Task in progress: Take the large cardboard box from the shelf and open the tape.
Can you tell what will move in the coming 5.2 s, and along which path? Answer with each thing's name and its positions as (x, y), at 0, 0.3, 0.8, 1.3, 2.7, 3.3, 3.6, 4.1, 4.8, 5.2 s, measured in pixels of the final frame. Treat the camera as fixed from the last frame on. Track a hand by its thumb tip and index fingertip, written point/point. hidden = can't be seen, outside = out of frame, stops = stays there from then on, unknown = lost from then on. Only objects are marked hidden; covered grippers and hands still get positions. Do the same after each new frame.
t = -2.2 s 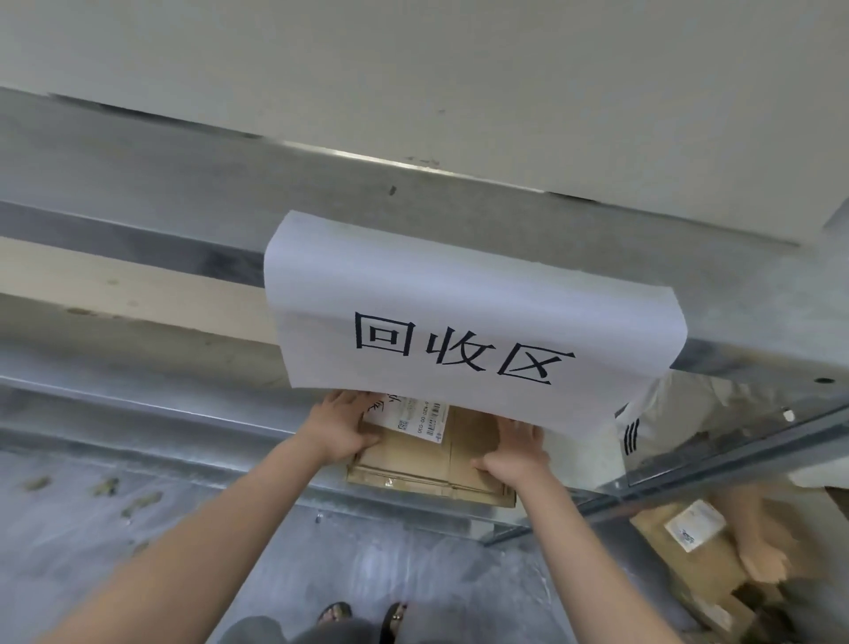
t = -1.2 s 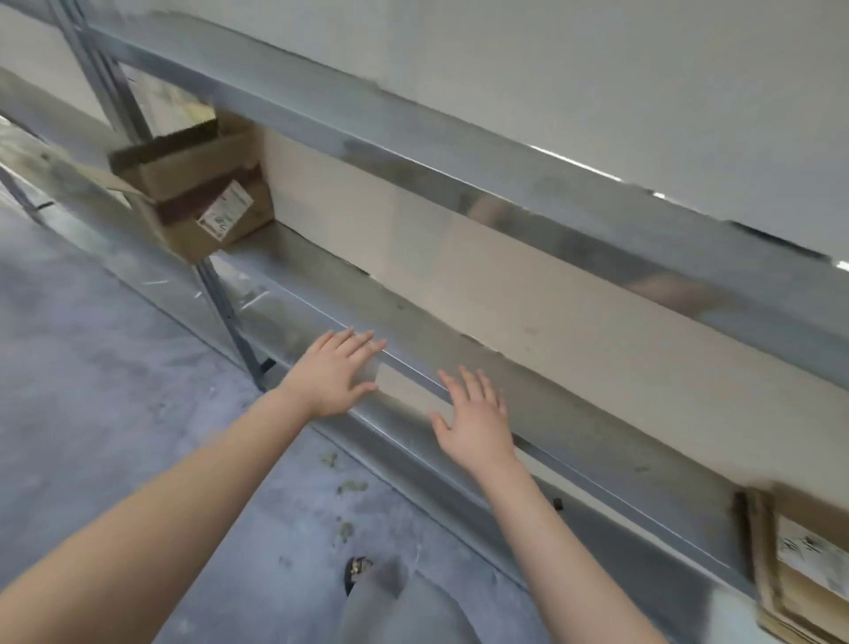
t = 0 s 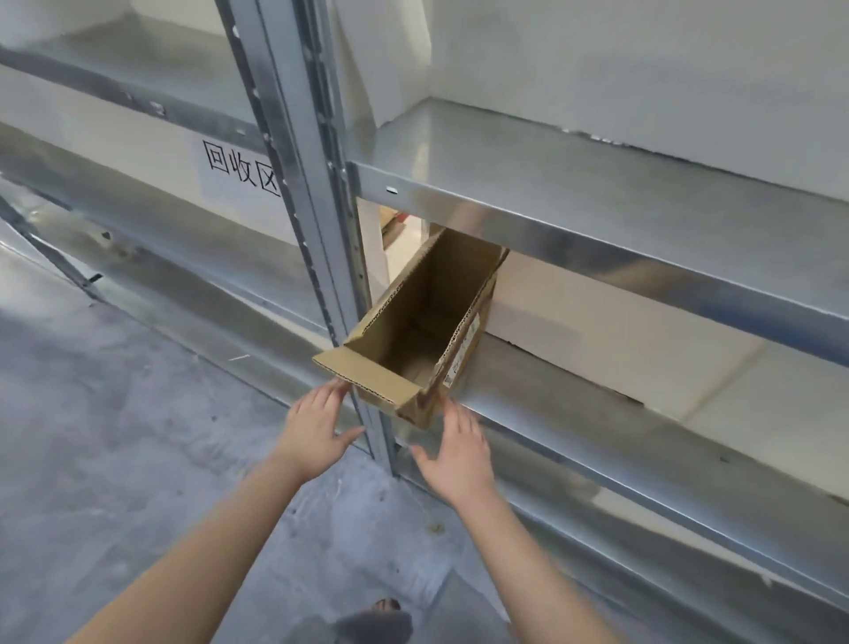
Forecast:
brown printed cardboard box: (419, 328) (420, 329) (444, 353) (625, 443) (600, 424) (665, 492) (640, 492) (658, 486) (653, 446) (664, 449)
left hand: (364, 420)/(344, 377) (367, 409)/(345, 369) (405, 438)/(395, 390) (616, 530)/(612, 435) (559, 479)/(533, 415) (600, 476)/(590, 418) (583, 462)/(568, 410) (618, 445)/(610, 392) (627, 418)/(608, 360) (641, 417)/(619, 365)
right hand: (411, 439)/(443, 393) (407, 432)/(449, 378) (441, 446)/(487, 396) (634, 550)/(714, 488) (670, 529)/(726, 493) (834, 552)/outside (786, 549)/(814, 512) (802, 515)/(822, 493) (789, 456)/(806, 441) (768, 540)/(818, 506)

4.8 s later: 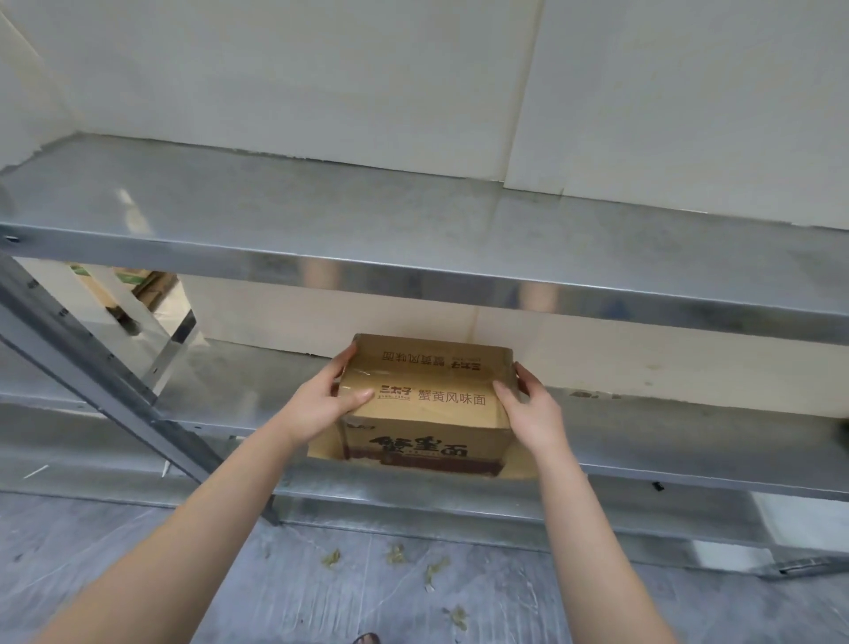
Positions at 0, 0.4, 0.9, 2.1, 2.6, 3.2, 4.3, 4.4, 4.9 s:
right hand: (495, 376)/(513, 359) (493, 447)/(518, 407) (508, 436)/(523, 431) (508, 425)/(505, 410) (511, 416)/(514, 420) (512, 419)/(512, 416) (509, 427)/(513, 422) (510, 422)/(516, 421) (520, 428)/(531, 420)

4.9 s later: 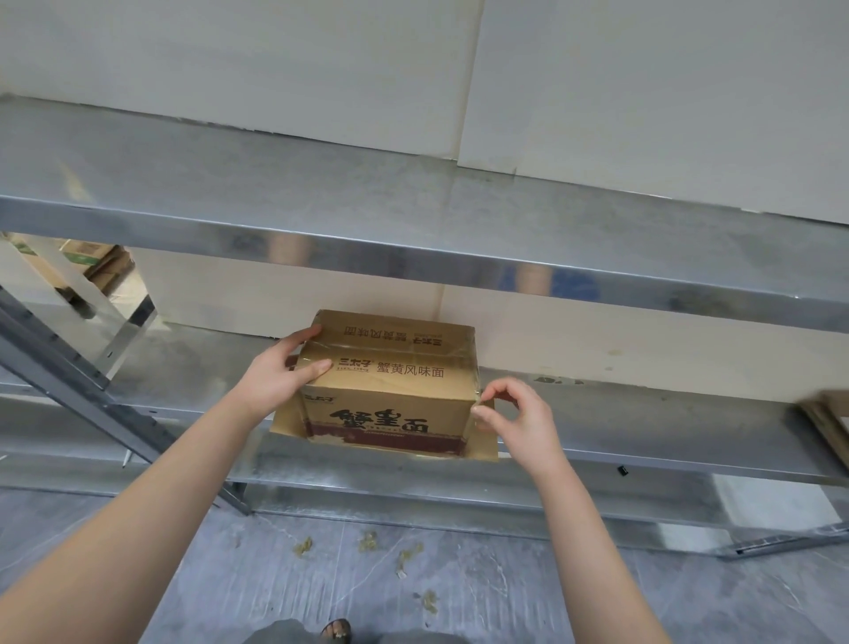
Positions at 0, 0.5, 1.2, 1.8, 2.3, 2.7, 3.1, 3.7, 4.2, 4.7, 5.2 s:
right hand: (474, 410)/(484, 401) (493, 399)/(494, 402) (487, 400)/(480, 384) (493, 399)/(482, 384) (500, 406)/(487, 393) (476, 413)/(480, 384) (471, 405)/(482, 385) (483, 367)/(489, 369) (486, 386)/(484, 387) (490, 359)/(487, 359) (488, 361)/(488, 362)

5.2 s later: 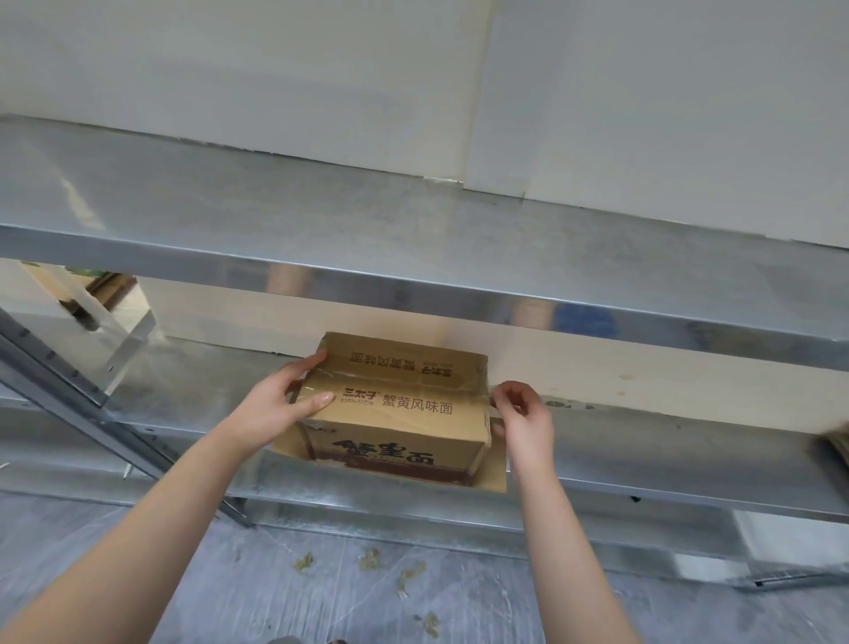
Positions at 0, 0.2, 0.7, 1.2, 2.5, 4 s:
left hand: (335, 394)/(329, 350) (335, 391)/(329, 348) (330, 396)/(327, 354) (329, 401)/(329, 358) (337, 393)/(333, 348) (351, 387)/(346, 346)
right hand: (494, 389)/(494, 390) (496, 381)/(495, 383) (494, 390)/(500, 390) (490, 415)/(490, 410) (496, 405)/(491, 405) (507, 397)/(505, 396)

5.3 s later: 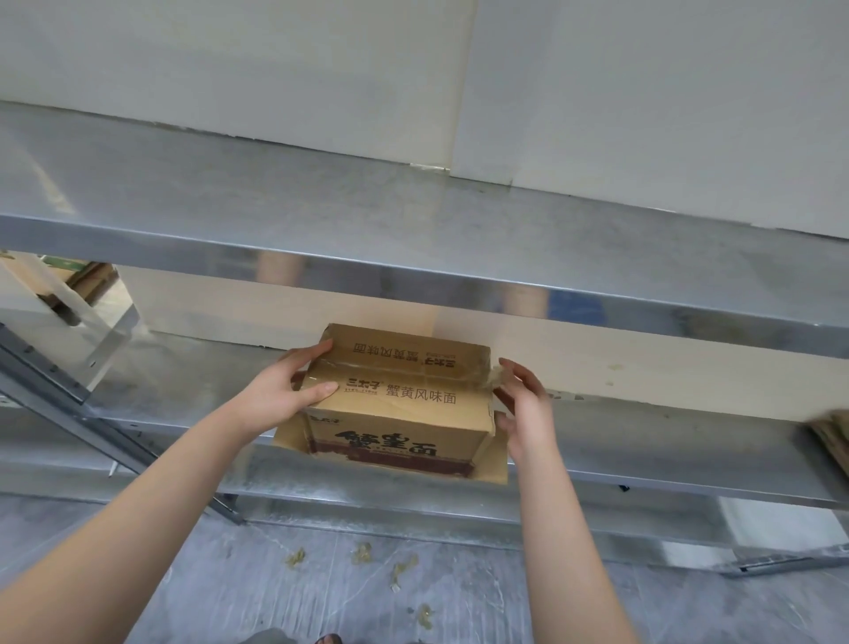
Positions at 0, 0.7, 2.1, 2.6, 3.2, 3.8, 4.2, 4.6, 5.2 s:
left hand: (337, 381)/(334, 339) (339, 389)/(336, 346) (342, 388)/(331, 343) (340, 402)/(328, 351) (309, 385)/(315, 382) (307, 382)/(313, 384) (283, 345)/(290, 349) (310, 386)/(305, 387) (308, 385)/(302, 397)
right hand: (503, 371)/(499, 362) (494, 392)/(499, 388) (485, 391)/(498, 389) (495, 401)/(498, 394) (460, 409)/(487, 361) (443, 416)/(482, 361) (448, 411)/(482, 357) stops

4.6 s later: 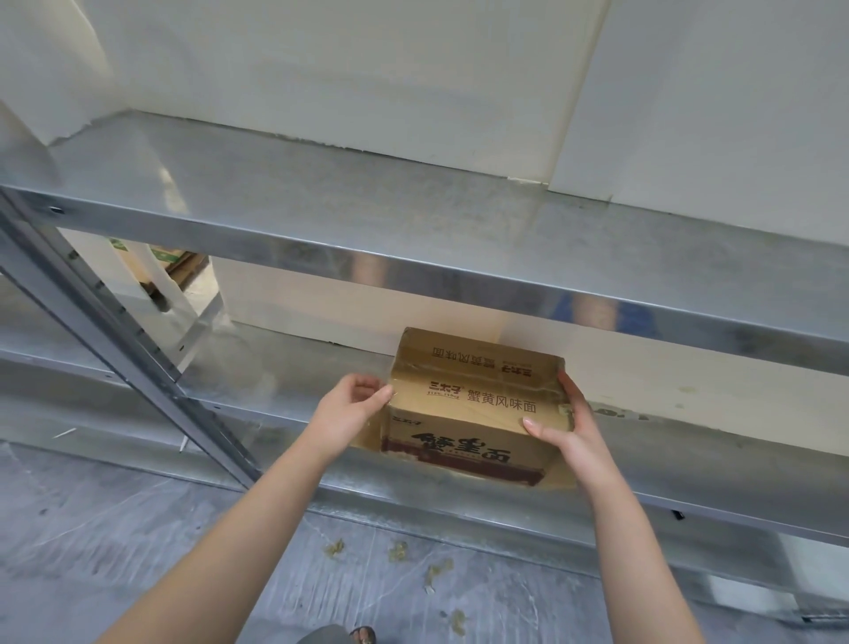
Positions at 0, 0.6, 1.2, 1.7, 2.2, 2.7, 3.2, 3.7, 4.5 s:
left hand: (391, 385)/(383, 385) (390, 383)/(384, 395) (388, 390)/(377, 412) (385, 385)/(373, 402) (392, 375)/(392, 386) (393, 371)/(386, 382) (383, 347)/(391, 374) (390, 357)/(388, 362) (398, 387)/(378, 400)

